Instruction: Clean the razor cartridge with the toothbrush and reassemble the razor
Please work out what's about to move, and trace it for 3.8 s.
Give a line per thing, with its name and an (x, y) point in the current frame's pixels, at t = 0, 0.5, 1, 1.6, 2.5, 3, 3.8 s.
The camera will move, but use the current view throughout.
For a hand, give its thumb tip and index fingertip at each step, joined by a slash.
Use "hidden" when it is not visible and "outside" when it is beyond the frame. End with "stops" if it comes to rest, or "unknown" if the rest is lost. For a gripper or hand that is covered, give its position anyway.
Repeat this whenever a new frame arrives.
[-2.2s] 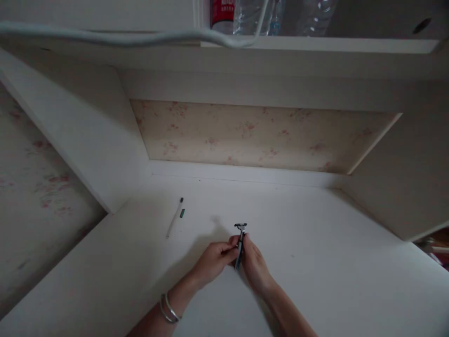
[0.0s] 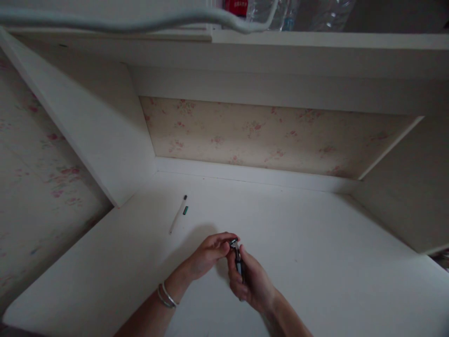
left hand: (229, 246)/(237, 238) (227, 242)/(235, 235) (229, 246)/(238, 237) (230, 242)/(238, 236) (231, 245)/(238, 238) (234, 250)/(243, 245) (231, 248)/(239, 241)
right hand: (240, 244)/(233, 265) (239, 244)/(233, 257) (241, 247)/(238, 262) (242, 245)/(234, 257) (241, 247)/(238, 266) (243, 245)/(241, 270) (243, 248)/(241, 274)

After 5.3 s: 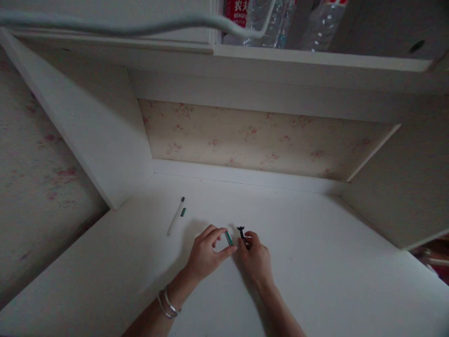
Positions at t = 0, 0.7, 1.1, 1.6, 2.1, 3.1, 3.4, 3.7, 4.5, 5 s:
green and black razor cartridge: (229, 239) (227, 237) (229, 243) (238, 248) (238, 254) (225, 233) (223, 232) (220, 230) (217, 227) (222, 227)
white toothbrush: (175, 216) (175, 216) (175, 216) (175, 216) (175, 216) (175, 216) (175, 216) (175, 216) (202, 216) (241, 236)
left hand: (233, 248)/(230, 231) (229, 248)/(226, 230) (232, 250)/(229, 234) (235, 251)/(237, 241) (236, 255)/(238, 252) (221, 237)/(225, 231) unknown
right hand: (241, 239)/(242, 235) (241, 230)/(236, 235) (235, 239)/(232, 248) (240, 244)/(240, 252) (238, 248)/(241, 257) (209, 244)/(204, 249) unknown

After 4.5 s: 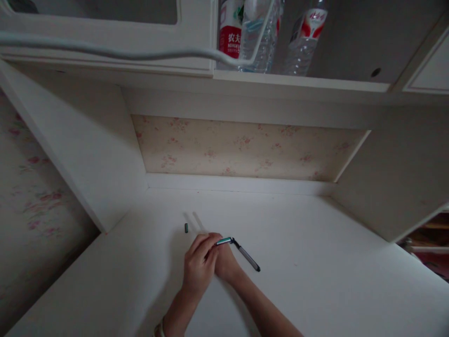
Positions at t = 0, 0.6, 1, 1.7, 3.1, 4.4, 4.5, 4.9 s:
white toothbrush: (204, 230) (246, 247) (249, 249) (238, 257) (238, 255) (236, 256) stops
right hand: (209, 242)/(207, 247) (253, 247)/(247, 258) (252, 255)/(244, 246) (243, 263)/(235, 256) (241, 261)/(234, 257) (238, 262)/(231, 257) stops

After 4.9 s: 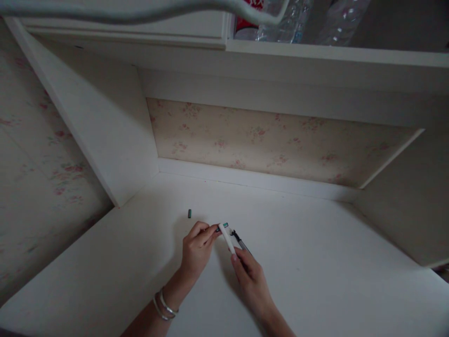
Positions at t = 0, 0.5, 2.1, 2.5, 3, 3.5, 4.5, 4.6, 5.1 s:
white toothbrush: (232, 249) (232, 249) (235, 247) (241, 245) (236, 248) (237, 246) (235, 246) (239, 245) (232, 249)
right hand: (233, 257)/(227, 249) (232, 256)/(226, 249) (238, 253)/(233, 248) (242, 252)/(235, 248) (237, 255)/(232, 250) stops

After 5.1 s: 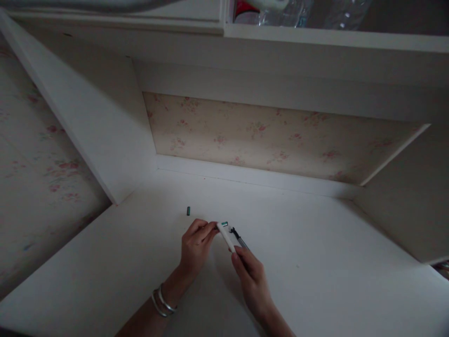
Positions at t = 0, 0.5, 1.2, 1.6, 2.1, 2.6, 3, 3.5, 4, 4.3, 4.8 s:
green and black razor cartridge: (223, 224) (218, 225) (218, 224) (220, 224) (222, 224) (220, 224) (220, 224) (233, 239) (238, 247) (250, 247) (329, 244)
white toothbrush: (232, 247) (235, 245) (236, 245) (239, 244) (233, 247) (238, 243) (242, 242) (256, 245) (255, 254) (269, 254) (340, 245)
left hand: (217, 229)/(219, 224) (216, 229)/(219, 223) (216, 228)/(218, 222) (216, 228)/(219, 223) (217, 229)/(220, 223) (217, 229)/(219, 223) (218, 229)/(220, 223) (232, 241)/(233, 236) (239, 250)/(241, 247) (241, 255)/(241, 240) (238, 252)/(240, 239)
right hand: (235, 253)/(229, 248) (236, 253)/(231, 248) (237, 252)/(232, 246) (239, 251)/(233, 247) (237, 253)/(231, 247) (238, 250)/(232, 247) (242, 247)/(237, 247) (243, 248)/(242, 238) (243, 253)/(238, 246) (259, 252)/(253, 247) (332, 247)/(333, 251)

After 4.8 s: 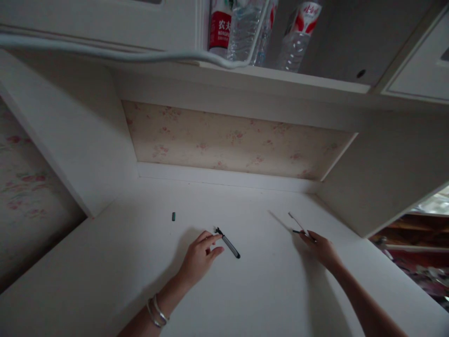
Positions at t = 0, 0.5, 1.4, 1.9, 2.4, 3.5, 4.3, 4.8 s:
green and black razor cartridge: (298, 232) (307, 235) stops
green and black razor cartridge: (173, 216) (173, 216) (173, 216) (173, 216) (173, 216) (200, 219) (204, 223) (209, 226)
white toothbrush: (304, 231) (312, 236) (309, 239) (305, 242) (305, 241) (308, 246) stops
left hand: (223, 248)/(224, 237) (222, 247)/(224, 237) (215, 239)/(218, 231) (208, 236)/(213, 234) (172, 223)/(171, 214) (202, 226)/(198, 214) (199, 224)/(209, 224) (204, 228)/(213, 229)
right hand: (300, 234)/(301, 237) (308, 239)/(312, 241) (308, 241)/(308, 244) (307, 243)/(306, 246) (310, 242)/(310, 242) (236, 239)/(236, 233) (225, 232)/(226, 227) (225, 235)/(219, 248)

